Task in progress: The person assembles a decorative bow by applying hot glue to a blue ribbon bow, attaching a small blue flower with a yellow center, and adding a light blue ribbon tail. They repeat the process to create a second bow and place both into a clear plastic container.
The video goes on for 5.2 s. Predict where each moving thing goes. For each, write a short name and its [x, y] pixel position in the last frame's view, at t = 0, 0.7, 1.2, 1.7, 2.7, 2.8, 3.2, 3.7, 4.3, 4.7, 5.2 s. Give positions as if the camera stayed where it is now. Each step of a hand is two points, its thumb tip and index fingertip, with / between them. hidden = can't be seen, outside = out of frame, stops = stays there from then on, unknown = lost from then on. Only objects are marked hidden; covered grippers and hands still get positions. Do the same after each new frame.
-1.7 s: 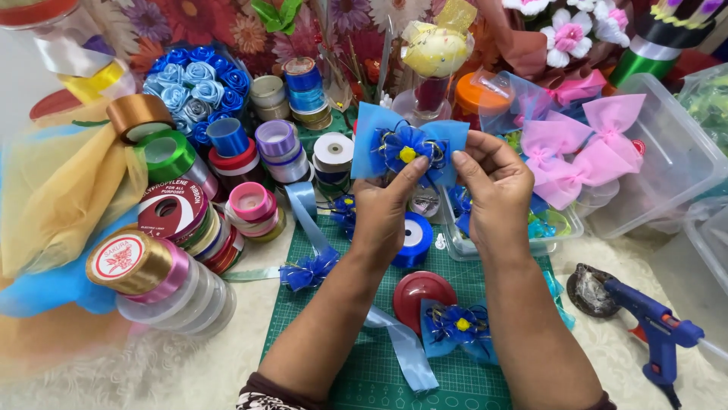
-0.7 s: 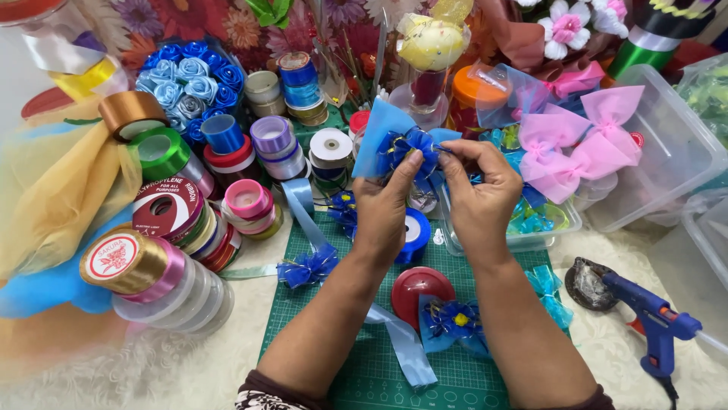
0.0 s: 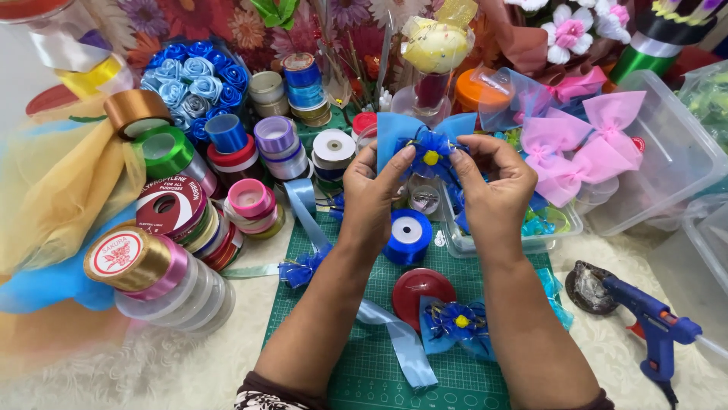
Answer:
light blue tulle bow with blue flower: [429, 149] [434, 150] [424, 152] [420, 153] [366, 129] [365, 130] [353, 126] [348, 126] [344, 125] stops
small blue ribbon flower bow: hidden hidden hidden hidden [467, 172] [466, 172] [511, 130] [364, 203] [344, 214] stops
small blue ribbon flower bow: hidden hidden hidden hidden hidden hidden [424, 168] [424, 168] [423, 177] [431, 163] [401, 207]
left hand: [415, 148]/[407, 136] [398, 136]/[408, 136] [428, 159]/[414, 143] [435, 161]/[420, 145] [370, 135]/[354, 121] [371, 135]/[354, 121] [349, 132]/[342, 115] [351, 129]/[334, 117] [349, 125]/[330, 117] stops
right hand: [450, 149]/[459, 139] [451, 151]/[474, 122] [430, 159]/[456, 128] [438, 160]/[456, 123] [483, 175]/[483, 165] [485, 168]/[487, 163] [531, 137]/[527, 137] [390, 197]/[387, 194] [434, 183]/[447, 174] [458, 166]/[459, 159] [463, 206]/[463, 181]

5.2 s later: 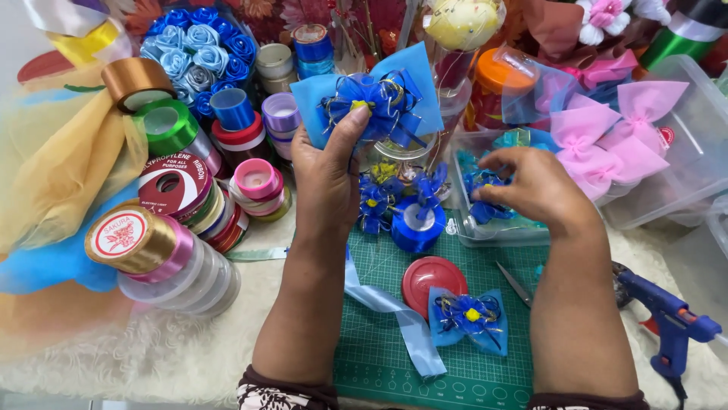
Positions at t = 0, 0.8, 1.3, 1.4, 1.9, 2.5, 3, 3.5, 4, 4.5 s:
light blue tulle bow with blue flower: [365, 104] [350, 100] [411, 129] [441, 147] [463, 167] [429, 138] [421, 149] [411, 130] [394, 121] [393, 121]
small blue ribbon flower bow: [489, 191] [535, 108] [375, 175] [349, 186] stops
small blue ribbon flower bow: hidden [486, 191] [486, 191] [486, 191] [486, 191] [486, 191] [486, 191] [483, 185] [482, 172] [482, 173]
left hand: [371, 105]/[351, 96] [344, 108]/[333, 90] [405, 126]/[395, 118] [436, 140]/[432, 136] [463, 163]/[449, 158] [422, 137]/[417, 127] [427, 152]/[419, 135] [420, 136]/[406, 116] [401, 125]/[391, 106] [398, 125]/[387, 105]
right hand: [481, 196]/[482, 169] [539, 132]/[551, 113] [471, 157]/[488, 137] [457, 170]/[466, 179] [492, 156]/[489, 156] [541, 112]/[535, 120] [563, 95]/[585, 64] [489, 196]/[482, 182] [507, 171]/[501, 156] [492, 138]/[495, 149]

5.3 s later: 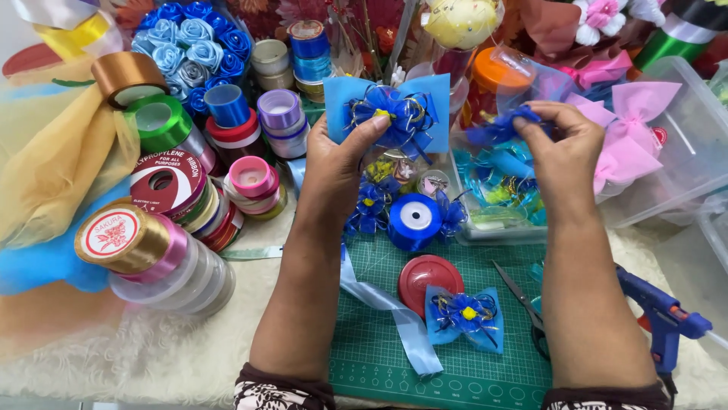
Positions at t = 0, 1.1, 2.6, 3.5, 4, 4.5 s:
light blue tulle bow with blue flower: [386, 114] [386, 114] [450, 146] [380, 153] [373, 178] [367, 172]
small blue ribbon flower bow: [503, 126] [384, 214] hidden hidden hidden hidden
left hand: [384, 119]/[379, 100] [384, 119]/[377, 100] [455, 155]/[442, 131] [391, 169]/[379, 141] [381, 196]/[379, 170] [371, 190]/[371, 163]
right hand: [518, 119]/[525, 107] [520, 184]/[536, 171] [487, 164]/[487, 158] [525, 151]/[517, 140] [471, 199]/[485, 149] [501, 176]/[491, 158]

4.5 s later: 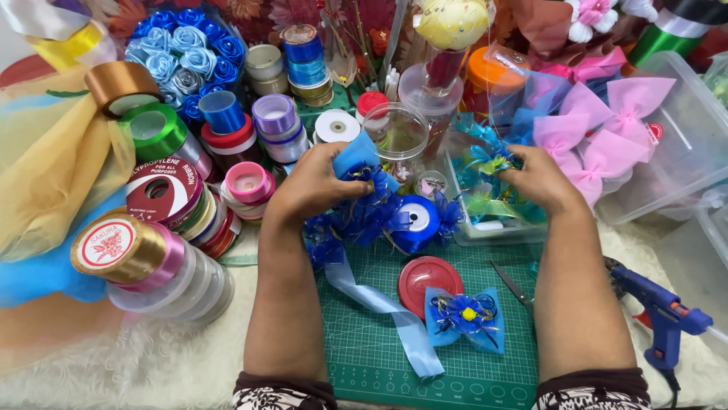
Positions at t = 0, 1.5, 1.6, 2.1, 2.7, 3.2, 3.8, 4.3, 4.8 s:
light blue tulle bow with blue flower: [364, 177] [453, 153] [458, 156] [438, 148] [446, 154] [442, 150] [379, 113] [372, 108] [404, 129]
light blue tulle bow with blue flower: [465, 317] [465, 317] [465, 317] [465, 317] [465, 317] [465, 317] [465, 317] [464, 321] [520, 252]
left hand: [368, 194]/[367, 167] [457, 167]/[445, 139] [458, 167]/[449, 148] [456, 159]/[429, 128] [456, 164]/[431, 127] [453, 166]/[419, 108] [372, 123]/[365, 105] [354, 118]/[351, 102] [395, 137]/[383, 113]
right hand: [499, 176]/[488, 159] [466, 164]/[493, 106] [469, 165]/[493, 113] [457, 157]/[477, 117] [460, 156]/[482, 129] [455, 153]/[479, 122] [459, 295]/[438, 245] [462, 343]/[460, 284] [516, 285]/[522, 238]

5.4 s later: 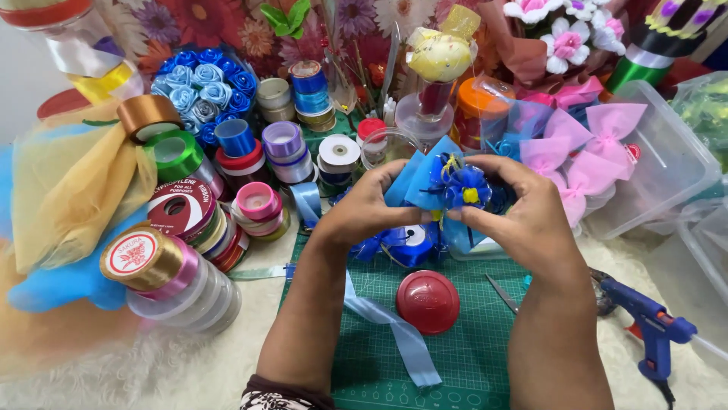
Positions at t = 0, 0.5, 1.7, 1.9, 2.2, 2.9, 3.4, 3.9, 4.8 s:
light blue tulle bow with blue flower: [415, 188] [419, 190] [291, 255] [288, 251] [297, 256] [290, 262] [286, 270] [292, 264] [292, 264]
light blue tulle bow with blue flower: [464, 191] [461, 181] [284, 228] [283, 225] [294, 233] [283, 239] [278, 239] [285, 235] [285, 235]
small blue ribbon flower bow: hidden hidden hidden hidden [361, 268] [364, 277] [374, 273] [385, 281] [419, 286]
left hand: [430, 217]/[439, 174] [433, 182]/[437, 165] [274, 236]/[270, 232] [273, 233]/[270, 231] [285, 238]/[275, 234] [274, 263]/[260, 237] [338, 251]/[335, 233] [382, 297]/[365, 237] [420, 297]/[411, 272]
right hand: [450, 215]/[460, 161] [457, 198]/[479, 136] [302, 262]/[305, 252] [336, 270]/[336, 271] [358, 274]/[356, 275] [371, 268]/[362, 270] [395, 295]/[387, 268] [408, 273]/[392, 273] [461, 223]/[458, 204]

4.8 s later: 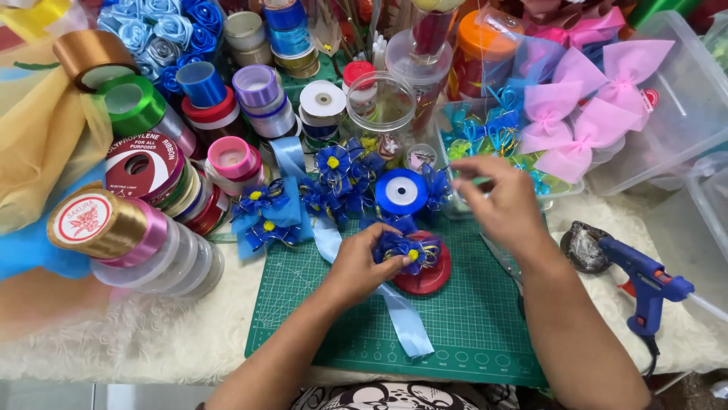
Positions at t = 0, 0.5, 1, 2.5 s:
small blue ribbon flower bow: [407, 252] [407, 238] stops
plain blue tulle bow: [526, 68] [531, 67] [508, 82] [570, 36]
left hand: [408, 263]/[400, 237] [406, 253]/[383, 210] [390, 246]/[376, 213] [401, 202]/[384, 165]
right hand: [454, 184]/[451, 164] [546, 72]/[543, 65] [535, 96]/[530, 87] [609, 70]/[619, 54]

